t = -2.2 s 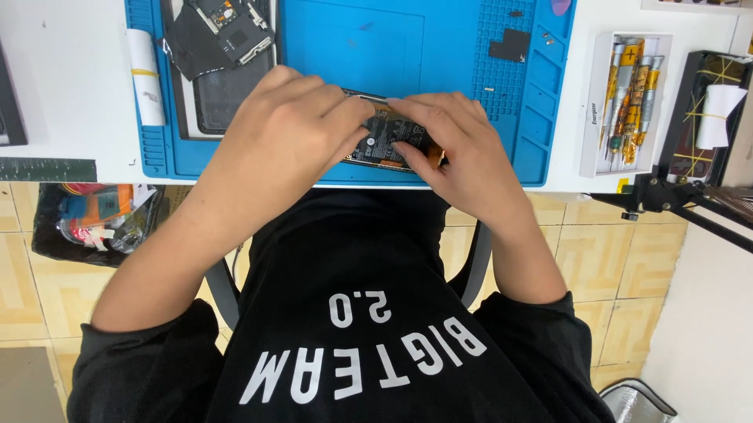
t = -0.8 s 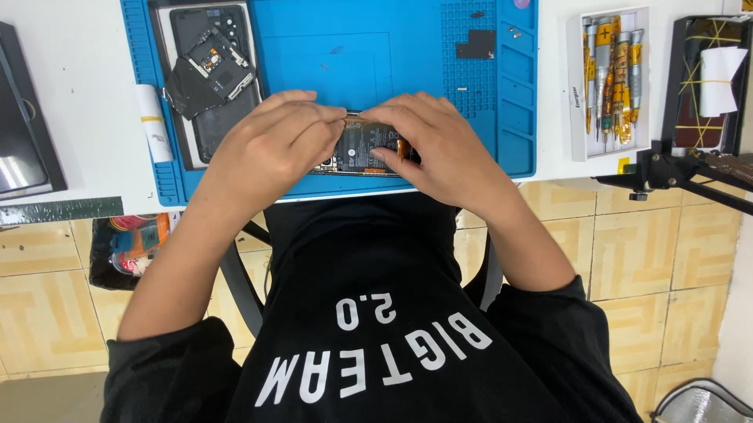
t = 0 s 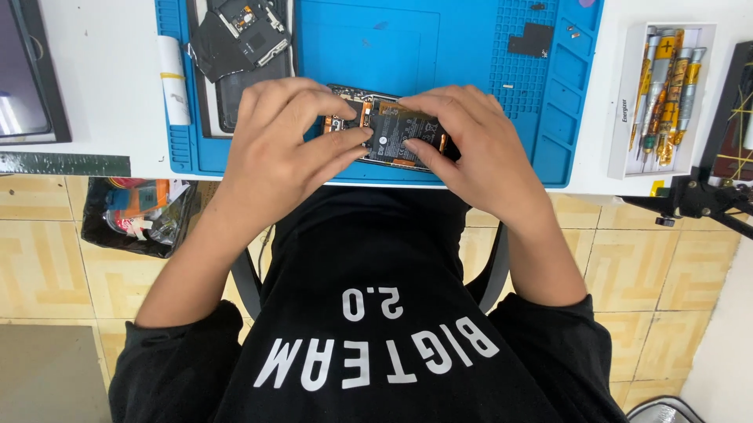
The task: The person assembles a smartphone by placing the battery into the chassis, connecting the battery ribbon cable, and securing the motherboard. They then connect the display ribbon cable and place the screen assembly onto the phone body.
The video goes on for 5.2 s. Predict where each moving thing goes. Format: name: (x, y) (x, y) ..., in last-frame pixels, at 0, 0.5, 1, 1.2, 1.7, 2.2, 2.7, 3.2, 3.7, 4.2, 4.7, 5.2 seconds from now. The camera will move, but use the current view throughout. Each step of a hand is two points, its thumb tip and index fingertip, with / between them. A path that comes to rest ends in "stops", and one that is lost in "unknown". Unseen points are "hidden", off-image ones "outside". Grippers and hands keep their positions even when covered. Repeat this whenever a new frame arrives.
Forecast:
open smartphone chassis with battery: (382, 129) (376, 138) (373, 148) (374, 146) (372, 143) (374, 138) (382, 132) (390, 123) (378, 121) stops
left hand: (369, 143)/(362, 131) (361, 161)/(346, 158) (350, 147)/(339, 158) (343, 147)/(343, 158) (341, 148)/(343, 160) (347, 145)/(343, 159) (358, 136)/(353, 152) (371, 156)/(354, 163) (365, 173)/(356, 149) (360, 166)/(357, 141) stops
right hand: (408, 142)/(404, 102) (401, 150)/(391, 110) (398, 153)/(394, 114) (399, 152)/(394, 115) (396, 152)/(391, 115) (400, 148)/(396, 110) (409, 144)/(405, 104) (402, 157)/(391, 117) (407, 155)/(392, 112) (384, 176)/(401, 97) (401, 146)/(361, 133) (403, 148)/(362, 129)

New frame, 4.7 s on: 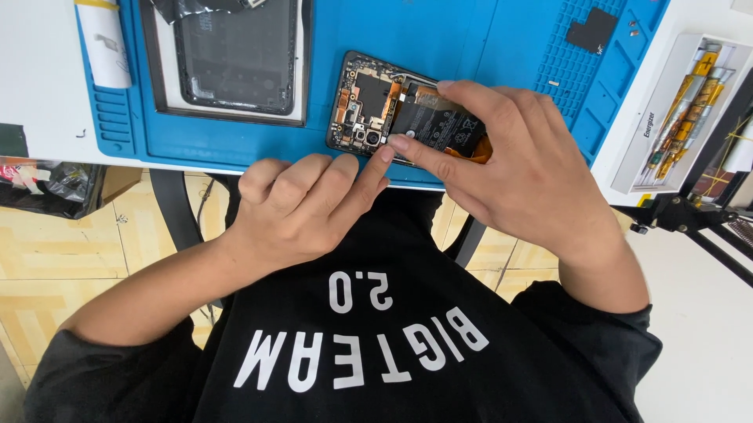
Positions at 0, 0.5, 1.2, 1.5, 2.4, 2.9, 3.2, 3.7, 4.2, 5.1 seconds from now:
open smartphone chassis with battery: (411, 116) (411, 117) (416, 116) (419, 118) (429, 127) (435, 126) (431, 123) (413, 129) stops
left hand: (386, 177)/(389, 149) (385, 174)/(389, 150) (389, 182)/(381, 155) (390, 181)/(387, 148) (393, 167)/(390, 151) (392, 164)/(392, 150) (401, 140)/(399, 122) (405, 92)/(424, 77) (434, 68)/(420, 82) (437, 76)/(431, 86)
right hand: (434, 151)/(397, 138) (434, 152)/(395, 130) (421, 150)/(400, 133) (409, 154)/(407, 129) (438, 163)/(436, 130) (444, 166)/(442, 137) (442, 162)/(438, 139) (428, 163)/(423, 141) stops

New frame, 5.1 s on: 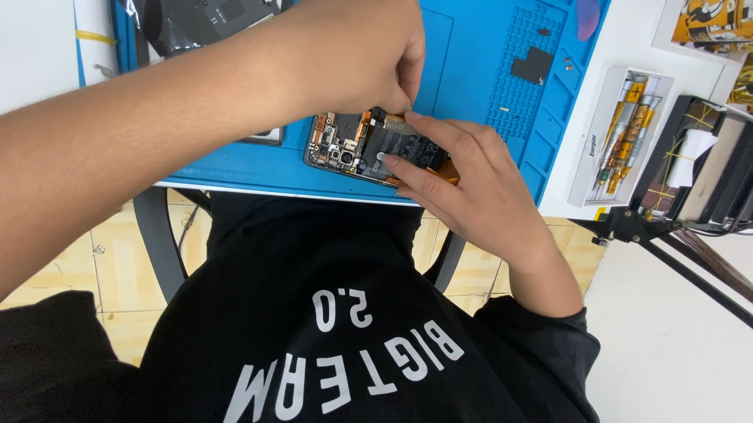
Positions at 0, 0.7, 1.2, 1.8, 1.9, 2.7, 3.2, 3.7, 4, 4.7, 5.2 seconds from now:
open smartphone chassis with battery: (384, 146) (382, 149) (381, 152) (381, 148) (382, 148) (377, 150) (401, 158) (416, 165) (425, 180) (418, 179) (445, 275)
left hand: (405, 102)/(400, 110) (415, 107)/(405, 113) (412, 115)/(412, 116) (419, 115)/(422, 120) (420, 117)/(420, 120) (425, 108)/(429, 98) (400, 188)/(424, 114) (417, 185)/(428, 130) (426, 205)/(446, 128) (385, 281)/(377, 222) (395, 306)/(403, 291)
right hand: (396, 177)/(392, 156) (395, 177)/(388, 157) (391, 178)/(384, 162) (394, 186)/(386, 158) (394, 187)/(386, 158) (401, 178)/(383, 155) (436, 203)/(508, 152) (421, 196)/(433, 165) (424, 207)/(458, 156) (409, 235)/(463, 137) (499, 318)/(504, 251)

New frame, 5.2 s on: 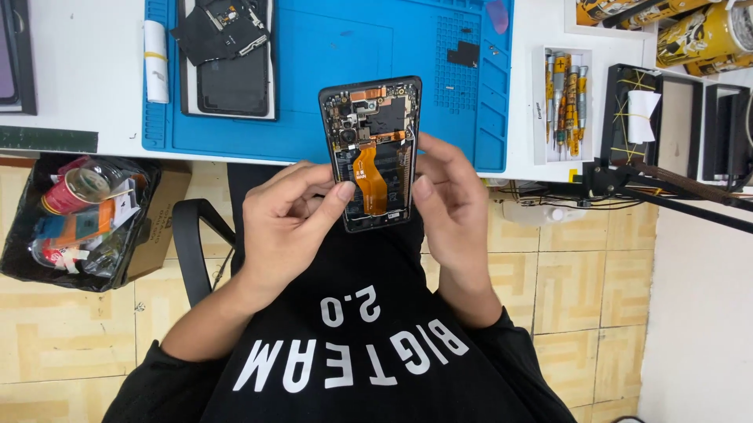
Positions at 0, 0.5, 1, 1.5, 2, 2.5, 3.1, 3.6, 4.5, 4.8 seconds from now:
open smartphone chassis with battery: (373, 153) (393, 179) (387, 178) (385, 181) (386, 186) (387, 194) (379, 194) (377, 190) (357, 175) (356, 178)
left hand: (342, 188)/(346, 174) (378, 205)/(368, 160) (378, 199)/(370, 168) (380, 199)/(365, 172) (372, 200)/(360, 180) (372, 195)/(359, 194) (368, 191)/(355, 194) (366, 187)/(359, 189) (350, 168)/(344, 164) (351, 173)/(337, 181)
right hand: (418, 178)/(415, 131) (413, 188)/(420, 156) (423, 179)/(415, 166) (398, 187)/(410, 164) (390, 184)/(408, 176) (388, 195)/(406, 186) (381, 187)/(402, 181) (382, 184)/(400, 175) (395, 178)/(394, 150) (392, 182)/(395, 155)

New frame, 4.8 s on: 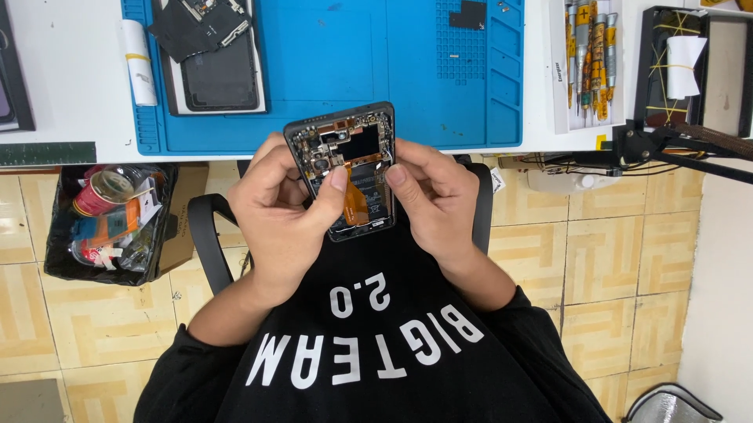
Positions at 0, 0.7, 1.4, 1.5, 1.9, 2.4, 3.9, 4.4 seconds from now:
open smartphone chassis with battery: (349, 172) (349, 164) (352, 160) (351, 160) (346, 159) (348, 161) (367, 164) (362, 168)
left hand: (343, 167)/(327, 177) (349, 167)/(282, 111) (375, 169)/(366, 167) (373, 167)/(364, 168) (366, 169)/(354, 173) (357, 167)/(280, 153) (373, 158)/(365, 149) (371, 165)/(356, 158)
right hand: (390, 172)/(392, 141) (377, 186)/(390, 140) (374, 188)/(392, 143) (373, 186)/(390, 144) (373, 185)/(390, 142) (376, 180)/(390, 136) (391, 163)/(406, 150) (386, 177)/(401, 147)

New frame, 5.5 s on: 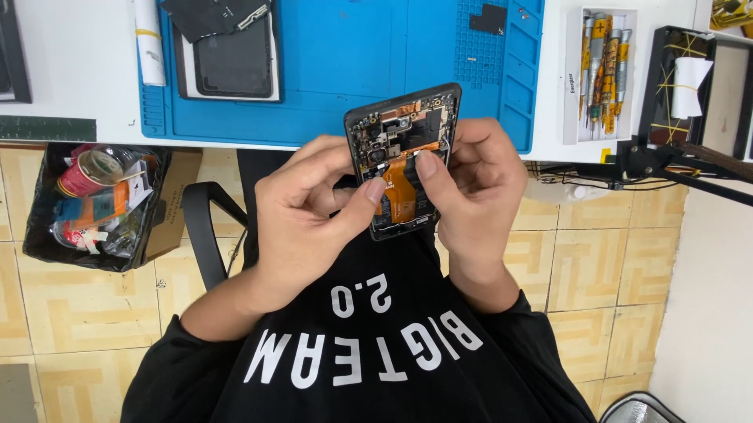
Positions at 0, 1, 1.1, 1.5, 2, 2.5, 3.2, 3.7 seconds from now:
left hand: (379, 182)/(379, 149) (365, 167)/(370, 147) (368, 175)/(370, 154) (374, 184)/(372, 165) (376, 198)/(372, 178) (374, 196)/(371, 180) (372, 191)/(367, 182) (371, 181)/(372, 167)
right hand: (422, 153)/(439, 142) (409, 155)/(429, 140) (407, 158)/(431, 138) (386, 170)/(422, 142) (395, 186)/(434, 154) (391, 187)/(429, 146) (383, 183)/(419, 141) (380, 179)/(407, 127)

